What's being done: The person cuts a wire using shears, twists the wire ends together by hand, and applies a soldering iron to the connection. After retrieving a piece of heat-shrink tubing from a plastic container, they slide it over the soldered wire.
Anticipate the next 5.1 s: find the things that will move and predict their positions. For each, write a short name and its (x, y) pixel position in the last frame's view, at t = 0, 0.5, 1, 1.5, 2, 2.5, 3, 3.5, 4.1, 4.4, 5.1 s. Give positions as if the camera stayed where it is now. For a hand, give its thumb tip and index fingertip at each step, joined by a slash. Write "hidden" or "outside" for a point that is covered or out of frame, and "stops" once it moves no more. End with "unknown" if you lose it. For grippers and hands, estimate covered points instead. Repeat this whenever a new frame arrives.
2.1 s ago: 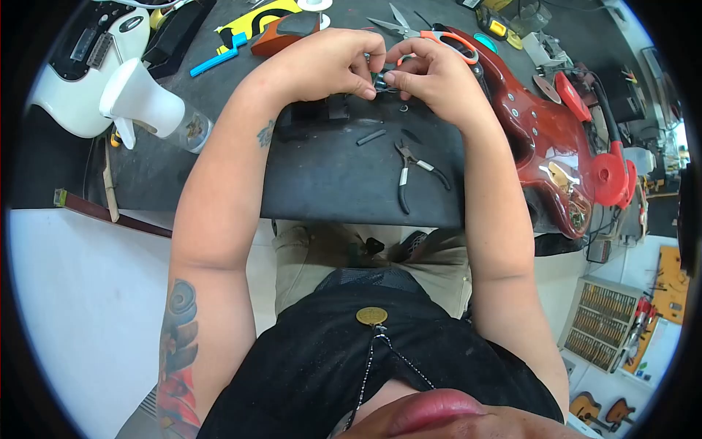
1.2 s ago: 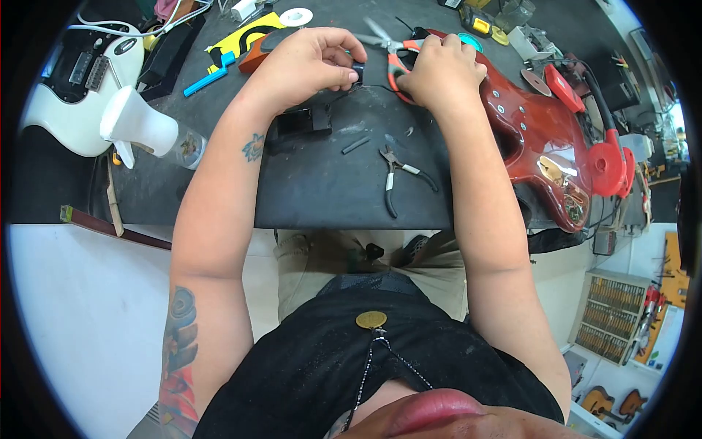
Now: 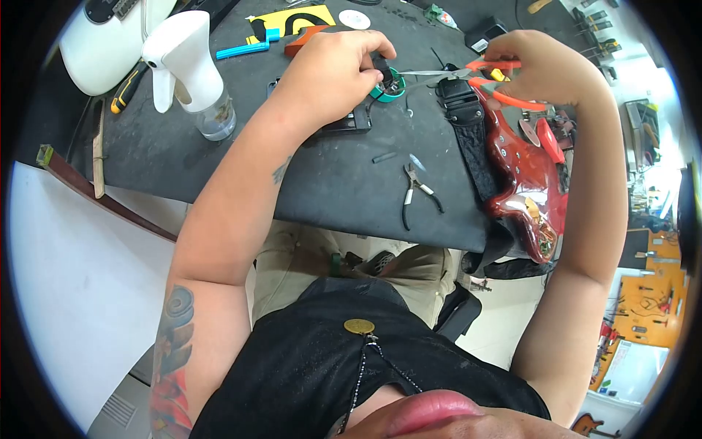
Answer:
orange-handled shears: (469, 75) (439, 68) (435, 72) (430, 74) (429, 80) (433, 84) (437, 89) (438, 103) (462, 78) (472, 82) (472, 82)
roll of black tape: (382, 71) (379, 68) (382, 68) (382, 67) (384, 66) (383, 60) (380, 52) (344, 35) (285, 49) stops
thin black wire: (412, 89) (376, 97) (376, 96) (375, 96) (375, 96) (373, 91) (377, 93) (378, 106) (419, 92) (402, 101) (406, 101)
left hand: (377, 75)/(387, 59) (375, 73)/(381, 58) (375, 71)/(382, 58) (376, 72)/(382, 58) (379, 73)/(386, 60) (380, 65)/(385, 49) (381, 66)/(381, 50) (326, 43)/(330, 35) (383, 102)/(381, 91) (389, 104)/(386, 97) (394, 107)/(388, 98)
right hand: (498, 95)/(494, 60) (462, 90)/(478, 67) (458, 98)/(462, 58) (456, 106)/(474, 69) (442, 110)/(458, 65) (449, 126)/(479, 86) (448, 124)/(471, 90) (454, 136)/(456, 88) (478, 98)/(496, 86) (412, 108)/(414, 91) (414, 112)/(418, 101)

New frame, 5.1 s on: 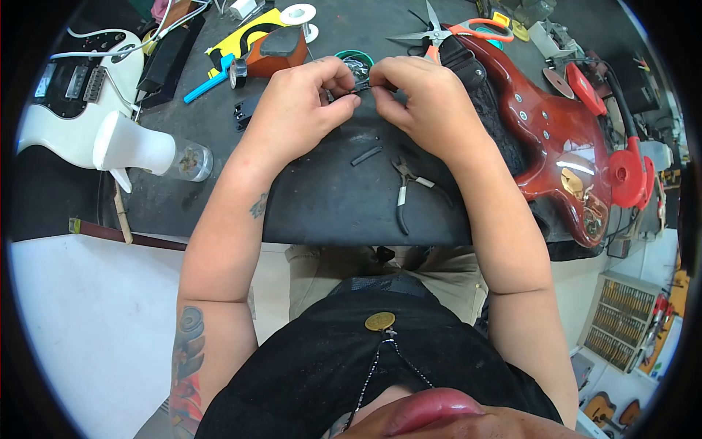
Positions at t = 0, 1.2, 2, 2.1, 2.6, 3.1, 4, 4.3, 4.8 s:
left hand: (353, 99)/(345, 90) (352, 81)/(353, 89) (352, 93)/(347, 79) (354, 102)/(346, 85) (350, 102)/(345, 91) (360, 100)/(354, 91) (348, 87)/(348, 95) (351, 89)/(350, 96) (353, 97)/(354, 91)
right hand: (379, 96)/(379, 83) (374, 99)/(376, 87) (375, 94)/(380, 83) (372, 94)/(378, 82) (366, 91)/(369, 97) (367, 88)/(367, 95) (370, 96)/(362, 88) (366, 86)/(366, 87) (370, 94)/(369, 84)

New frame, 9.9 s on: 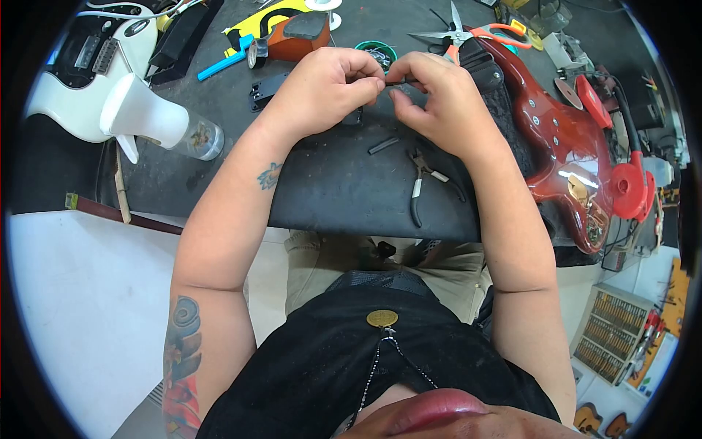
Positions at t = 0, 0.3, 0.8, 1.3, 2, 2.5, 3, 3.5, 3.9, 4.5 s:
left hand: (378, 88)/(379, 89) (378, 84)/(377, 86) (381, 89)/(375, 86) (377, 83)/(380, 83) (380, 83)/(375, 86) (370, 81)/(373, 78) (367, 86)/(370, 79) (369, 90)/(374, 85) (350, 52)/(361, 35) (359, 23)/(381, 17)

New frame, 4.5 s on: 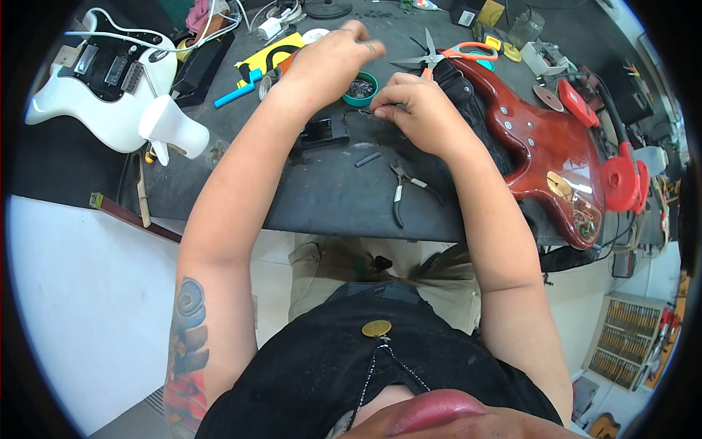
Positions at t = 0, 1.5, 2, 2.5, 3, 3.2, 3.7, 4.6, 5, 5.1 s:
thin black wire: (365, 111) (359, 123) (357, 129) (362, 123) (356, 126) (354, 128) (353, 131) (372, 108) (373, 115) (372, 114)
small round green container: (360, 89) (359, 139) (356, 140) (348, 133) (356, 136) (353, 137) (350, 137) (348, 67) stops
left hand: (344, 57)/(361, 50) (378, 161)/(338, 110) (370, 158)/(332, 122) (354, 154)/(338, 114) (369, 157)/(343, 119) (365, 154)/(341, 119) (365, 155)/(341, 121) (341, 88)/(345, 73) (353, 116)/(351, 112) (354, 115)/(352, 110)
right hand: (382, 112)/(377, 105) (374, 134)/(368, 125) (380, 136)/(367, 130) (377, 122)/(366, 119) (366, 118)/(358, 124) (363, 120)/(357, 126) (368, 127)/(360, 124) (391, 107)/(388, 100) stops

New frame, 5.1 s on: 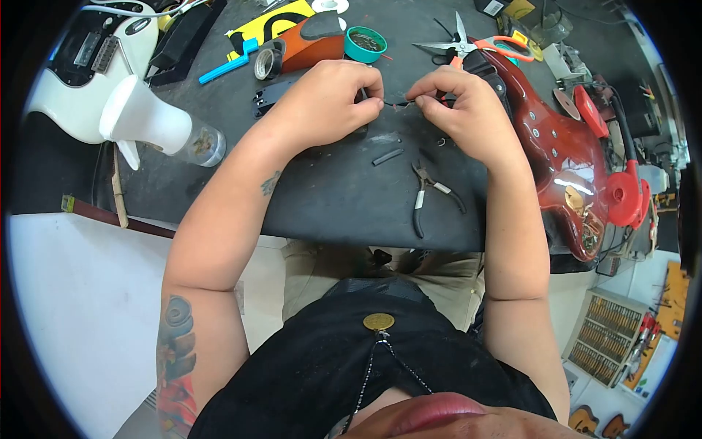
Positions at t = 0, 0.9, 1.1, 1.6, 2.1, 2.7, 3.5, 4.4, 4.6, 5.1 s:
small round green container: (365, 44) (365, 44) (365, 44) (365, 44) (365, 44) (365, 44) (365, 44) (365, 46) (369, 36) (398, 4)
spray bottle with white top: (163, 124) (163, 124) (163, 124) (163, 124) (163, 124) (163, 124) (163, 124) (151, 102) stops
left hand: (376, 104)/(373, 97) (382, 96)/(366, 94) (380, 96)/(366, 95) (381, 97)/(366, 95) (380, 98)/(368, 97) (376, 103)/(370, 97) (337, 75)/(337, 63) (181, 115)/(148, 104) (183, 118)/(150, 109) (182, 122)/(145, 116)
right hand: (423, 103)/(413, 94) (410, 100)/(412, 93) (407, 100)/(413, 95) (404, 100)/(412, 97) (405, 100)/(411, 96) (411, 110)/(414, 94) (484, 49)/(479, 71) (370, 44)/(388, 18) (368, 42)/(372, 22) (367, 59)/(364, 50)

